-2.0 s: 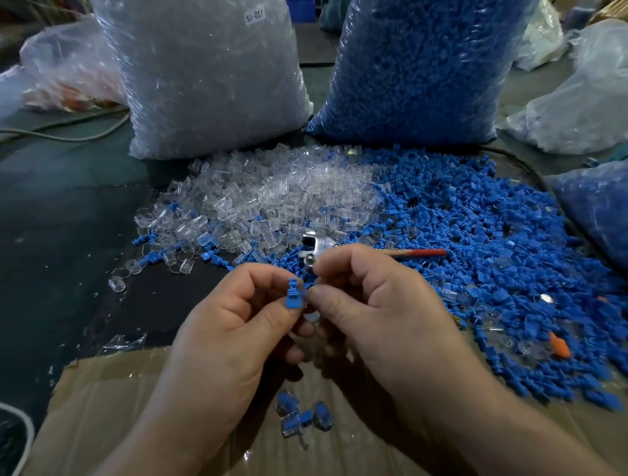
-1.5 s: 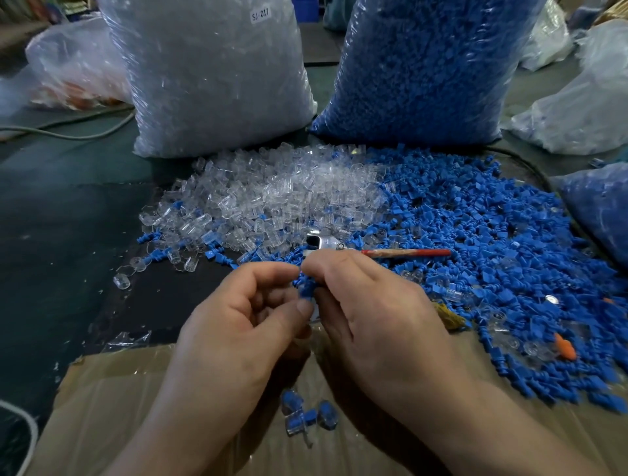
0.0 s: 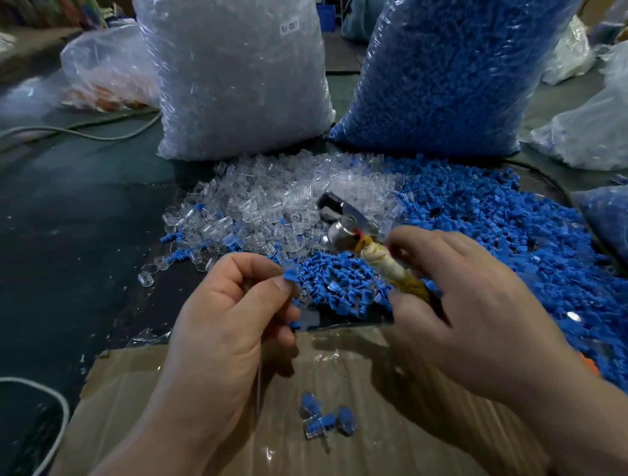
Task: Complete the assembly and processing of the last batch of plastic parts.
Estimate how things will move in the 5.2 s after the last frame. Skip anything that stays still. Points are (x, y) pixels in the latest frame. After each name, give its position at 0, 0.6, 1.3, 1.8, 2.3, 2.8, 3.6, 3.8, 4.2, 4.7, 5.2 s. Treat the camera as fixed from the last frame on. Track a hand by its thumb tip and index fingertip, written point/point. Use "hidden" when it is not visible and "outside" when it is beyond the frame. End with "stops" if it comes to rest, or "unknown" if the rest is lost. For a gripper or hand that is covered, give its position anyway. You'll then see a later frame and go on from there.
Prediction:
pliers with red and yellow handles: (378, 253) (360, 299) (369, 285) (343, 261) stops
small blue plastic part: (290, 275) (293, 274) (316, 309) (341, 305) (330, 333) (321, 426) (316, 434) stops
small clear plastic cap: (291, 266) (295, 266) (317, 289) (334, 306) hidden hidden hidden hidden hidden hidden hidden
small blue plastic part: hidden hidden hidden hidden hidden hidden hidden (405, 314) (359, 296) (350, 287) (344, 288)
left hand: (285, 282)/(287, 281) (285, 287)/(291, 275) (308, 309)/(315, 300) (324, 283)/(326, 307) (327, 333)/(329, 317) (323, 395)/(333, 379) (265, 291)/(241, 250) (283, 301)/(270, 258) (288, 305)/(291, 302) (278, 286)/(285, 261) (286, 304)/(298, 295)
right hand: (394, 291)/(382, 248) (366, 328)/(350, 281) (361, 309)/(374, 254) (351, 302)/(361, 318) (337, 330)/(363, 368) (508, 429)/(531, 367) (456, 304)/(452, 309) (396, 281)/(382, 295) (339, 310)/(325, 286) (350, 290)/(339, 281) (342, 292)/(336, 283)

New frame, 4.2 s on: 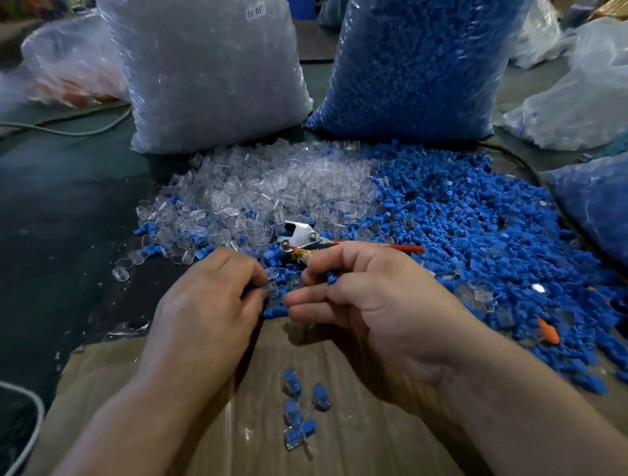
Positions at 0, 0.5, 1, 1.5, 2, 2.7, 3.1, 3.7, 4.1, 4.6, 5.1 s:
pliers with red and yellow handles: (312, 245) (312, 245) (312, 245) (312, 245) (312, 245) (312, 245) (327, 259) (347, 198) (319, 269) (320, 275) (341, 255)
small blue plastic part: (332, 279) (322, 270) (316, 271) (306, 272) (292, 276) (286, 284) (282, 287) (264, 265) (245, 253) (249, 255) (275, 282)
small clear plastic cap: hidden hidden hidden (265, 273) (276, 282) (292, 288) (281, 276) (264, 256) (246, 245) (252, 248) (271, 266)
left hand: (264, 292)/(267, 289) (253, 274)/(258, 248) (263, 292)/(275, 282) (262, 276)/(266, 262) (267, 286)/(279, 271) (296, 297)/(296, 272) (277, 299)/(281, 289) (261, 279)/(262, 266) (240, 263)/(236, 255) (242, 270)/(243, 260) (269, 290)/(271, 284)
right hand: (312, 293)/(298, 271) (322, 273)/(310, 264) (315, 276)/(307, 266) (303, 281)/(299, 263) (298, 277)/(291, 267) (298, 290)/(286, 278) (326, 290)/(348, 219) (359, 251)/(371, 190) (358, 309)/(328, 240) (342, 312)/(322, 259) (347, 279)/(364, 235)

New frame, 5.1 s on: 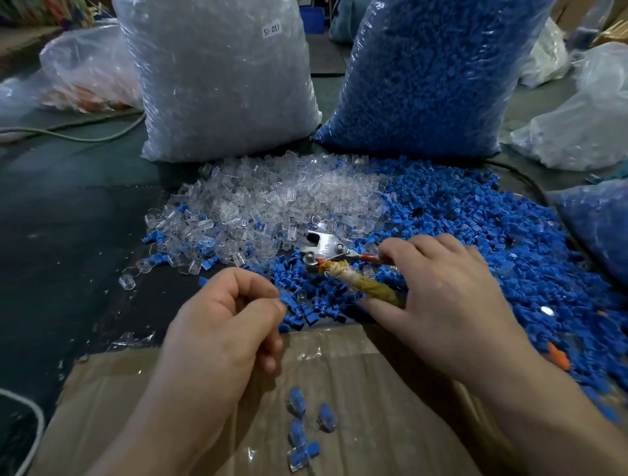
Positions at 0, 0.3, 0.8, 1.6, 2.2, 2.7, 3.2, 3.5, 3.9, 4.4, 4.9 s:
small blue plastic part: (285, 296) (296, 300) (315, 307) (324, 366) (326, 408) stops
small clear plastic cap: (282, 281) (293, 293) (313, 312) (313, 363) (325, 417) stops
small blue plastic part: hidden hidden hidden hidden hidden hidden hidden hidden (313, 301) (313, 308) (303, 309)
left hand: (278, 305)/(281, 300) (292, 307)/(294, 296) (311, 286)/(307, 298) (320, 377)/(319, 360) (305, 315)/(303, 282) (293, 308)/(292, 280) (301, 287)/(291, 282) (291, 297)/(291, 297) (317, 317)/(308, 300) (316, 334)/(315, 310) (301, 320)/(306, 308)
right hand: (358, 297)/(374, 251) (348, 282)/(368, 254) (323, 307)/(336, 318) (335, 328)/(359, 343) (295, 315)/(308, 291) (317, 297)/(318, 296) (318, 288)/(330, 301) (329, 284)/(350, 294) (311, 307)/(315, 287) (319, 311)/(305, 305) (344, 303)/(358, 239)

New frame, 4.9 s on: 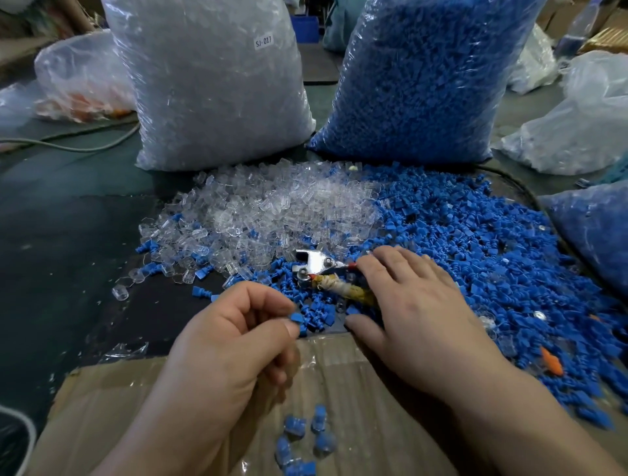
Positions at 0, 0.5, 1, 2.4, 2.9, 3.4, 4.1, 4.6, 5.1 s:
pliers with red and yellow handles: (341, 281) (346, 282) (330, 303) (347, 274) stops
small blue plastic part: (296, 318) (277, 297) (265, 289) hidden (302, 319) (312, 359) (318, 397) stops
small clear plastic cap: hidden hidden (267, 280) hidden (300, 331) (302, 356) (317, 404) stops
left hand: (294, 328)/(299, 317) (272, 307)/(277, 302) (255, 303)/(263, 290) (298, 328)/(303, 304) (289, 303)/(297, 331) (318, 364)/(317, 365) (243, 304)/(226, 282) (294, 308)/(289, 292) (289, 289)/(290, 294)
right hand: (338, 311)/(351, 246) (353, 301)/(356, 266) (358, 333)/(333, 275) (308, 329)/(322, 316) (315, 321)/(319, 319) (323, 325)/(348, 340) (291, 319)/(312, 309) (316, 309)/(316, 306) (317, 309)/(317, 308)

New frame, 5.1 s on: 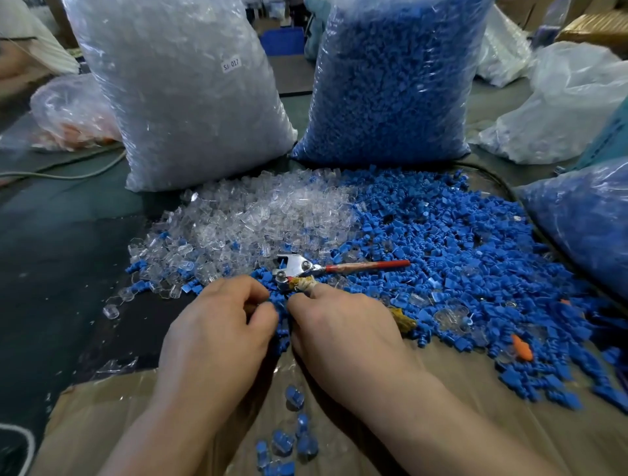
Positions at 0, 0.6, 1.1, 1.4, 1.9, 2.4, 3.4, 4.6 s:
pliers with red and yellow handles: (326, 275) (326, 275) (326, 275) (326, 275) (326, 275) (326, 275) (318, 255) (314, 279)
small clear plastic cap: hidden (245, 297) (266, 308) (268, 308) (272, 312) hidden hidden hidden
small blue plastic part: hidden hidden hidden (286, 293) (275, 309) (267, 301) (251, 285) (245, 299)
left hand: (267, 297)/(268, 302) (239, 297)/(242, 280) (258, 310)/(267, 295) (263, 310)/(272, 294) (277, 312)/(281, 301) (290, 323)/(293, 304) (254, 297)/(246, 287) (244, 305)/(238, 298)
right hand: (295, 313)/(295, 313) (270, 316)/(281, 308) (261, 341)/(285, 336) (282, 298)/(279, 282) (283, 310)/(272, 306) (284, 325)/(260, 296) (330, 286)/(329, 236) (336, 313)/(327, 258)

